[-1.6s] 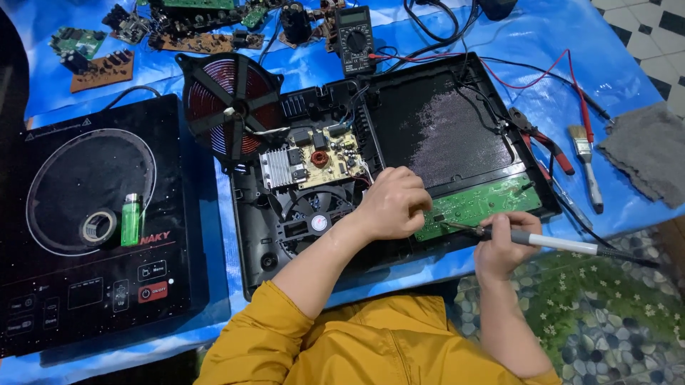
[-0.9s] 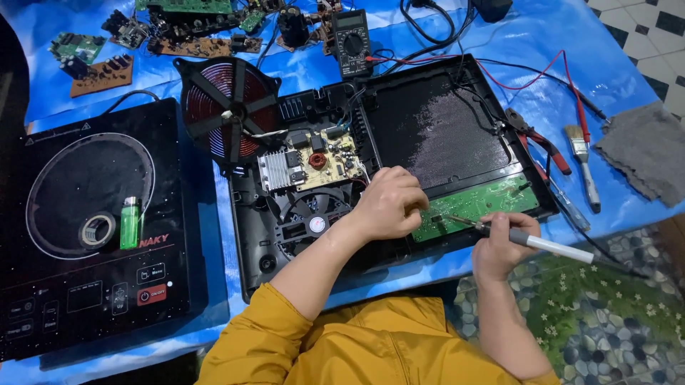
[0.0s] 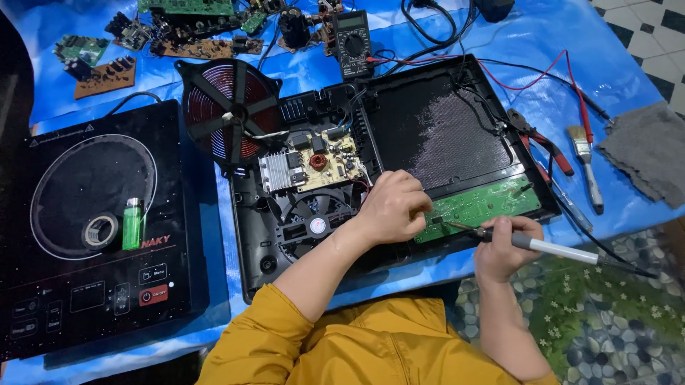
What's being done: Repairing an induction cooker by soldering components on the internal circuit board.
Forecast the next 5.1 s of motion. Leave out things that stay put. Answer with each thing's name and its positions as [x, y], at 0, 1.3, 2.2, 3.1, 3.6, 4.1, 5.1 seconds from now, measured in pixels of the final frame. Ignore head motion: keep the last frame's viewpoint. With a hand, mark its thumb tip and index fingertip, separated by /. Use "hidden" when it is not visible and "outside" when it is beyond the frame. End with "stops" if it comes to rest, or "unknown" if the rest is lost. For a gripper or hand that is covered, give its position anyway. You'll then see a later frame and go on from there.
soldering iron with white and grey handle: [531, 243] [528, 245] [518, 241] [515, 241] [511, 241] [524, 236] [512, 234]
right hand: [505, 215]/[510, 223] [505, 220]/[508, 226] [491, 215]/[495, 222] [489, 215]/[493, 222] [484, 215]/[488, 222] [496, 206]/[502, 214] [486, 206]/[489, 213]

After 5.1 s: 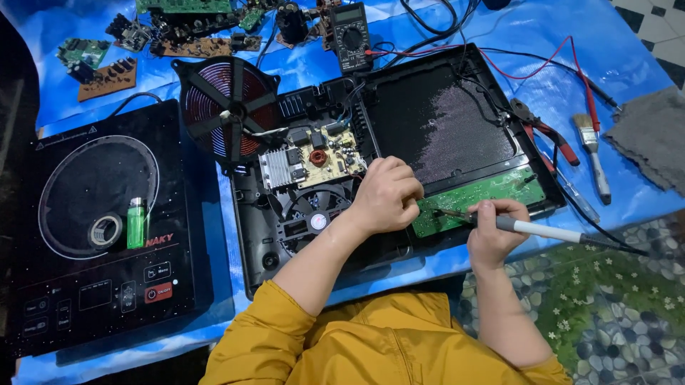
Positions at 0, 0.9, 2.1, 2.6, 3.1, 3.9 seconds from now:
left hand: [410, 198]/[415, 197] [408, 196]/[414, 194] [409, 197]/[414, 195] [405, 196]/[409, 193] [402, 184]/[407, 186] [405, 191]/[410, 190]

